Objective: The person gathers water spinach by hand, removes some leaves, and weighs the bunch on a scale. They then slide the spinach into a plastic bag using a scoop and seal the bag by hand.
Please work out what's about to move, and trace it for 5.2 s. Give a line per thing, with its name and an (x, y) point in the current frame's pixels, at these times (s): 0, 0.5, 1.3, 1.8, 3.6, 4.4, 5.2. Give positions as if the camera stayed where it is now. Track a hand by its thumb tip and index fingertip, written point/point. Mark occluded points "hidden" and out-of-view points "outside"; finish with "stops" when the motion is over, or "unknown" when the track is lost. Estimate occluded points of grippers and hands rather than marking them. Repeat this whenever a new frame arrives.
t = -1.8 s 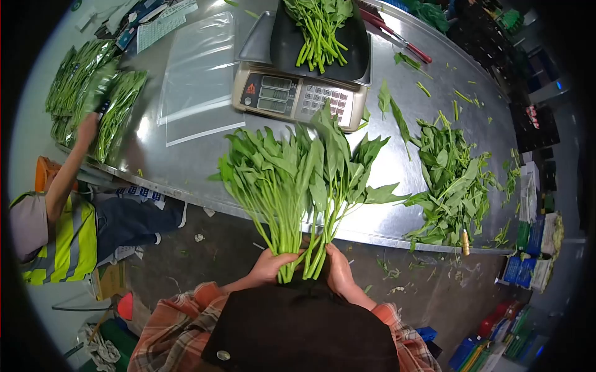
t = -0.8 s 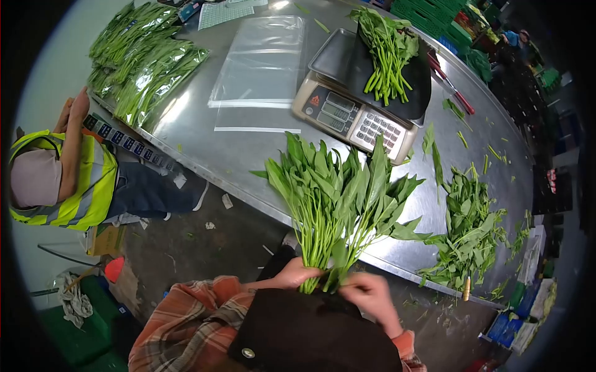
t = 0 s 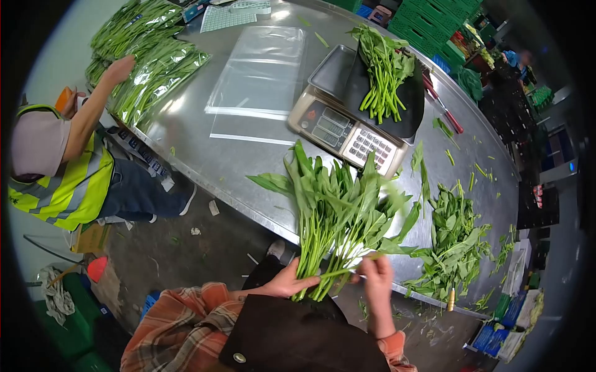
large water spinach bunch: (335, 219) (329, 220) (343, 216) (353, 214) (320, 216) (367, 228) (363, 232)
single leafy spinach stalk: (377, 254) (415, 251) stops
left hand: (317, 280)/(313, 262) (328, 283)/(328, 278) unknown
right hand: (364, 258)/(363, 259) (334, 272)/(330, 281) unknown

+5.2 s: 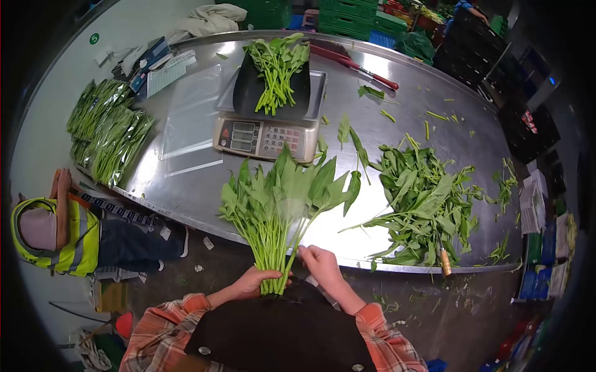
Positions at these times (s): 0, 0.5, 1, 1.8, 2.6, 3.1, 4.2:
large water spinach bunch: (277, 212) (269, 210) (267, 208) (272, 212) (264, 215) (268, 212) (269, 215)
left hand: (280, 273)/(287, 265) (273, 269)/(279, 263) (270, 269)/(274, 264) (267, 270)/(269, 260) (271, 272)/(271, 257) (274, 277)/(269, 255) (267, 260)/(270, 257)
right hand: (300, 250)/(304, 258) (292, 229)/(290, 222) (287, 233)/(286, 228) (285, 232)/(281, 228) (300, 235)/(299, 232) (301, 217)/(304, 218) (278, 282)/(275, 276)

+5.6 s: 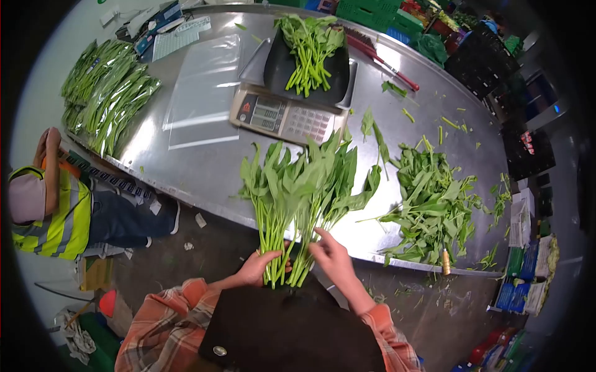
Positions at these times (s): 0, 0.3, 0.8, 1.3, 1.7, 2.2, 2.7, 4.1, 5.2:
large water spinach bunch: (296, 200) (284, 202) (292, 197) (347, 138) (322, 14) (305, 45) (305, 45) (312, 47) (321, 185)
black plastic scoop: (307, 67) (307, 67) (307, 67) (307, 67) (307, 67) (307, 67) (307, 67) (304, 65) (291, 184)
left hand: (278, 252)/(285, 246) (264, 248)/(273, 246) (286, 272)/(291, 265) (282, 265)/(289, 256) (243, 247)/(250, 240) (242, 241)/(252, 235) (251, 236)/(262, 229) (266, 64)/(261, 63) (265, 198)/(269, 189)
right hand: (317, 246)/(320, 233) (309, 241)/(315, 235) (302, 252)/(300, 253) (332, 194)/(342, 184) (312, 47)/(335, 45) (333, 51)/(351, 50) (372, 80)/(378, 75) (347, 68)/(343, 65) (285, 243)/(285, 229)

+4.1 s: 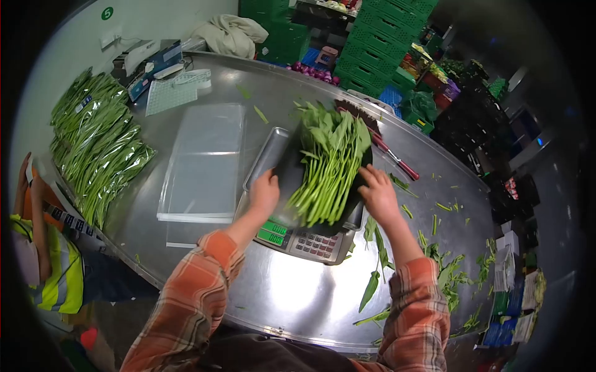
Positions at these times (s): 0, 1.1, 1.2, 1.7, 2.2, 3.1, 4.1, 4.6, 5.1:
large water spinach bunch: (331, 163) (330, 307) (329, 307) (327, 309) (327, 308) (330, 307) (320, 307) (312, 300) (322, 301)
black plastic scoop: (319, 179) (298, 299) stops
left hand: (279, 177)/(271, 170) (279, 321)/(283, 314) (280, 320)/(283, 315) (281, 305)/(284, 300) (280, 324)/(287, 320) (280, 295)/(282, 282) (282, 295)/(285, 279) (276, 289)/(277, 280) (295, 307)/(303, 284)
right hand: (367, 197)/(363, 192) (299, 356)/(299, 347) (303, 357)/(304, 349) (304, 358)/(306, 348) (307, 358)/(307, 351) (311, 356)/(313, 348) (334, 335)/(342, 306) (326, 314)/(332, 285) (369, 297)/(377, 285)

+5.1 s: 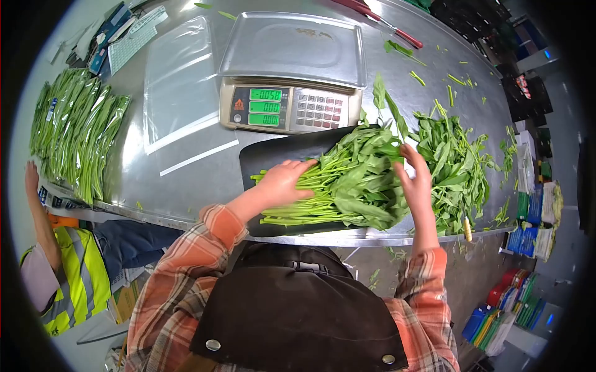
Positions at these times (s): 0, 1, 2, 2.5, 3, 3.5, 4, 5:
large water spinach bunch: (340, 181) (348, 181) (348, 188) (345, 180) (351, 176) (348, 185) (340, 181) (336, 183)
left hand: (310, 195)/(313, 164) (313, 174)/(310, 158) (307, 167)/(303, 157) (308, 167)/(302, 156) (284, 197)/(296, 178) (291, 178)/(290, 150) (257, 216)/(255, 208) (247, 224)/(253, 218)
right hand: (397, 168)/(403, 151) (329, 233)/(334, 211) (333, 249)/(332, 236) (328, 201)/(327, 192) (311, 200)/(315, 194) (426, 214)/(439, 187) (349, 232)/(353, 222) (282, 228)/(286, 225)

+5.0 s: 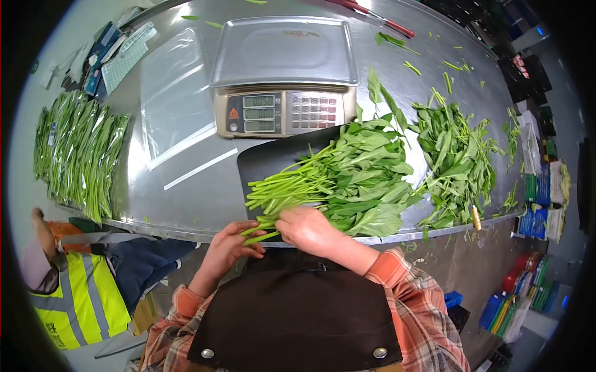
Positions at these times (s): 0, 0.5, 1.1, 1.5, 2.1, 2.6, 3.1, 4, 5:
left hand: (249, 232)/(256, 225) (252, 231)/(254, 226) (267, 221)/(264, 214) (274, 224)/(274, 217) (277, 237)/(280, 227) (281, 238)/(281, 231) (282, 215)/(292, 205) (273, 208)/(268, 187) (314, 248)/(315, 220)
right hand: (285, 233)/(288, 230) (393, 166)/(399, 155) (390, 179)/(387, 141) (343, 225)/(341, 217) (297, 234)/(295, 231) (299, 230)/(301, 224) (374, 196)/(371, 171) (330, 213)/(327, 204) (339, 194)/(335, 185)

